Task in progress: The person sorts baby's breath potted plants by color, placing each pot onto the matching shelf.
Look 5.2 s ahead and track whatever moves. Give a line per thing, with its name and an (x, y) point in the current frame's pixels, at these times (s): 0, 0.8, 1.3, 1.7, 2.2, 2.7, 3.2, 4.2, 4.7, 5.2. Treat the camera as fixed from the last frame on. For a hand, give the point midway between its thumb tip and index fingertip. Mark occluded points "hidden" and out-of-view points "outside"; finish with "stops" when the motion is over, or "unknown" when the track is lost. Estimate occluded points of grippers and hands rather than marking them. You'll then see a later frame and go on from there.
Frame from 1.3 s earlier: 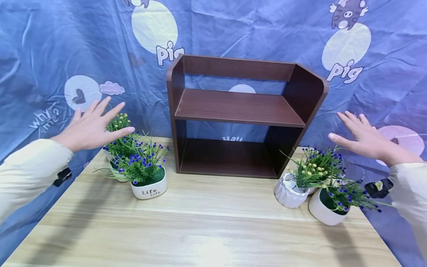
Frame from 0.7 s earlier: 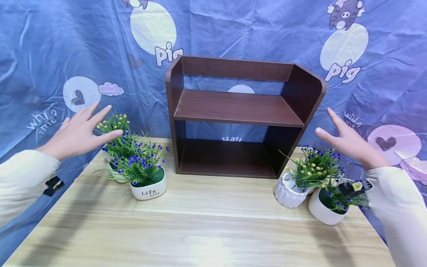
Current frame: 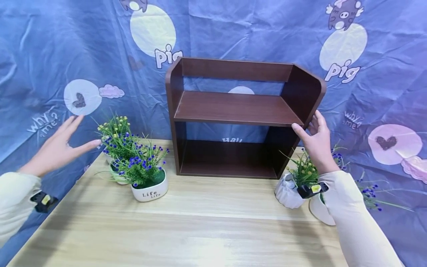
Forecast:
yellow-flowered plant in white "Life" pot: (116, 136) (116, 136) (116, 136) (116, 136) (116, 136) (115, 136) (114, 135) (107, 140) (107, 139) (103, 139)
left hand: (90, 127) (89, 148) (96, 154) (100, 156) (104, 155) (107, 153) (107, 153) (101, 157) stops

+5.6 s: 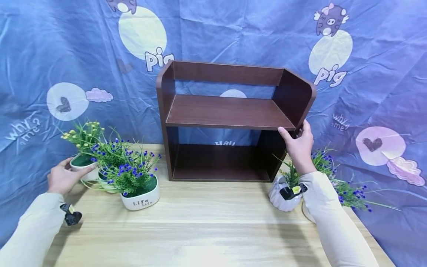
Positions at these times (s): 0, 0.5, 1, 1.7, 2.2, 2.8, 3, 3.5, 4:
yellow-flowered plant in white "Life" pot: (85, 148) (73, 138) (64, 122) (81, 92) (103, 81) (154, 76) (171, 76) (211, 81) (218, 86)
left hand: (83, 162) (71, 152) (63, 133) (79, 110) (98, 102) (142, 94) (159, 92) (202, 93) (211, 93)

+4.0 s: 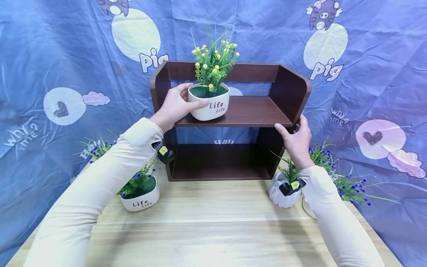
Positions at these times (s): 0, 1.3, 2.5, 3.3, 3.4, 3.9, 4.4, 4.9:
left hand: (204, 91) (201, 94) (204, 94) (201, 95) (201, 96) (194, 113) (171, 129) (131, 146)

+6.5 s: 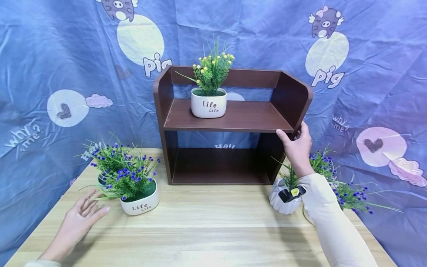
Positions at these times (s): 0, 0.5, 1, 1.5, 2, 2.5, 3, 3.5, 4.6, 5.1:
purple-flowered plant in white "Life" pot: (137, 185) (137, 185) (138, 185) (142, 188) (145, 190) (147, 189) (165, 195) (192, 184) (188, 158) (186, 155)
left hand: (100, 198) (109, 203) (123, 203) (133, 204) (139, 202) (142, 205) (161, 212) (189, 200) (191, 168) (189, 166)

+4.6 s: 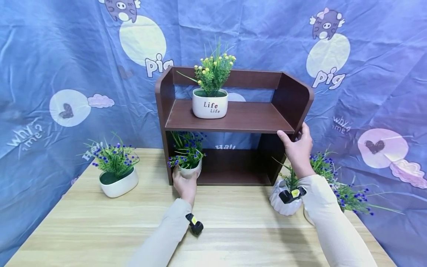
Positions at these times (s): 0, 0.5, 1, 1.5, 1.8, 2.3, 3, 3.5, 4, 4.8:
left hand: (192, 168) (189, 166) (188, 170) (194, 176) (202, 175) (199, 174) (202, 176) (199, 184) (181, 190) (135, 186)

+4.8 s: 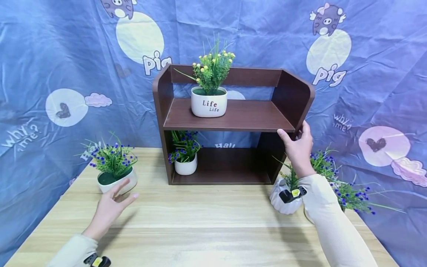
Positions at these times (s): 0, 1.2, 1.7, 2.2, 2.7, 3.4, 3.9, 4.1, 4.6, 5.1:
purple-flowered plant in plain white pot: (115, 171) (115, 171) (115, 172) (115, 171) (115, 173) (122, 179) (139, 183) (146, 184) (167, 190) (195, 194)
left hand: (133, 186) (101, 182) (105, 180) (105, 181) (107, 183) (113, 190) (128, 193) (135, 195) (158, 198) (188, 201)

